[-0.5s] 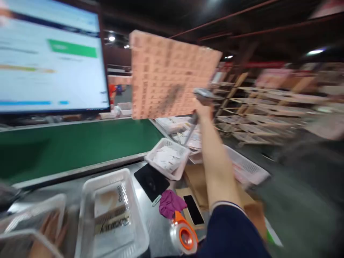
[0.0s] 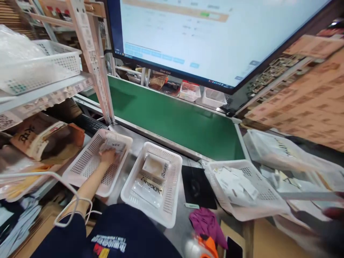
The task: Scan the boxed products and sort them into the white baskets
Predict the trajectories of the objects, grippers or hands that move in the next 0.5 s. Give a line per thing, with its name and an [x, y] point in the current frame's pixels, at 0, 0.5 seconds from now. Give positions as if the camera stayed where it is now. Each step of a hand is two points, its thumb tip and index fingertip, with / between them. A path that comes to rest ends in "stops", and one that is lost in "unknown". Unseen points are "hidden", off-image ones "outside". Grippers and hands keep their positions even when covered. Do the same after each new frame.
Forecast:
left hand: [117, 154]/[115, 151] [110, 157]/[112, 154]

